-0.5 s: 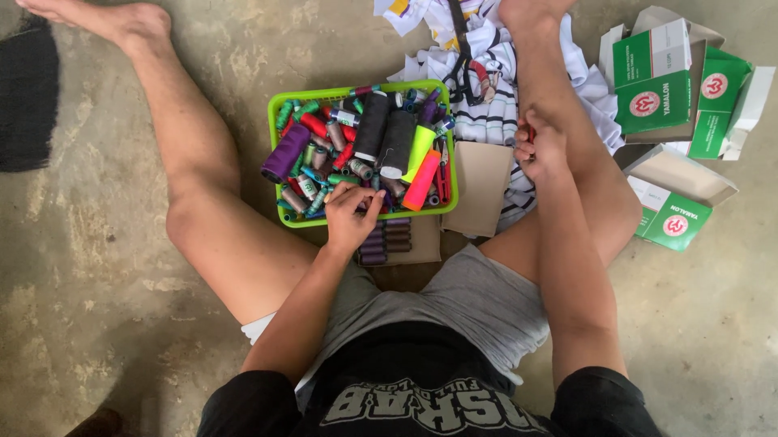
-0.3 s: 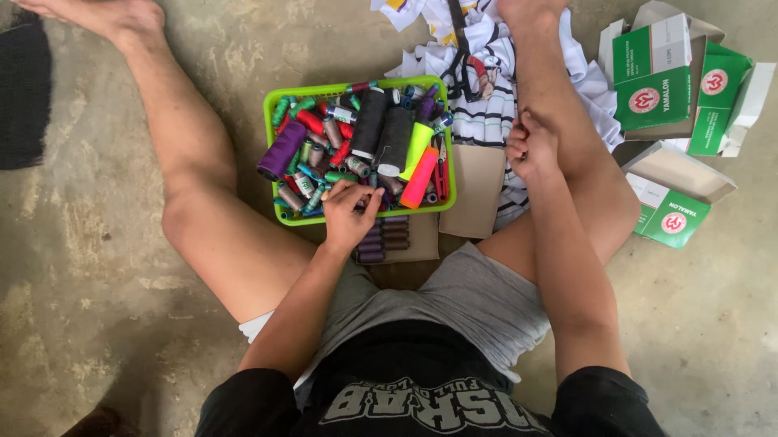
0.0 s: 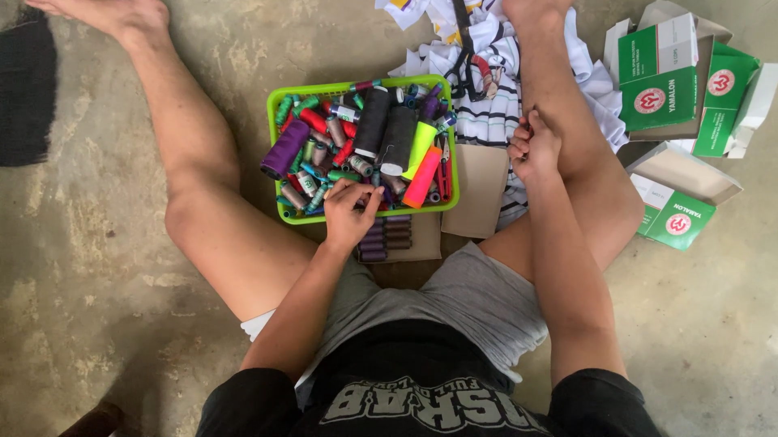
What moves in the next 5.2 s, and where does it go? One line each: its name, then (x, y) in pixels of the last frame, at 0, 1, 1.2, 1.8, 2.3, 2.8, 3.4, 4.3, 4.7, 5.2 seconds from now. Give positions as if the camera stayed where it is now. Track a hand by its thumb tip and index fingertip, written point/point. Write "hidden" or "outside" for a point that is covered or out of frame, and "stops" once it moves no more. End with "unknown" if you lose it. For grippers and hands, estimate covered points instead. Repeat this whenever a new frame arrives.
red-handled thread snips: (530, 131) (445, 211) (425, 230) (403, 277) (416, 253) (388, 232) (398, 228) (453, 228) hidden hidden
left hand: (379, 186)/(377, 191) (373, 189)/(372, 187) (392, 210)/(387, 186) (417, 286)/(402, 213) (408, 258)/(398, 216) (360, 247)/(350, 208) (352, 251)/(339, 216) (438, 186)/(423, 168) (427, 210)/(410, 198) (432, 212)/(417, 198)
right hand: (536, 111)/(523, 120) (445, 179)/(444, 177) (414, 196)/(413, 201) (389, 233)/(384, 241) (406, 237)/(394, 234) (379, 213)/(373, 234) (390, 204)/(369, 201) (455, 207)/(446, 196) (426, 231)/(419, 228) (427, 230)/(418, 235)

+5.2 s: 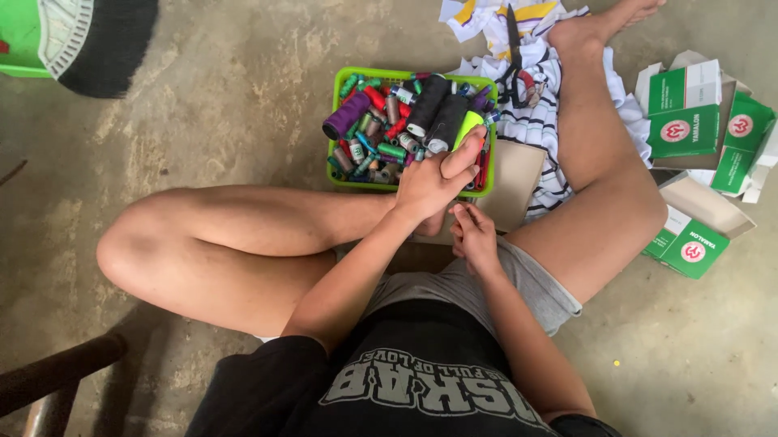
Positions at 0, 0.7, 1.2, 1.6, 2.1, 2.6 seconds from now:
red-handled thread snips: hidden hidden hidden hidden (459, 230) (455, 213)
left hand: (478, 168)/(461, 163) (477, 168)/(460, 165) (479, 167)/(463, 162) (480, 169)/(464, 165) (437, 90)/(411, 68) (422, 136)/(436, 131)
right hand: (459, 205)/(450, 210) (456, 204)/(447, 211) (454, 210)/(445, 217) (452, 212)/(444, 219) (457, 208)/(447, 207) (442, 212)/(440, 203)

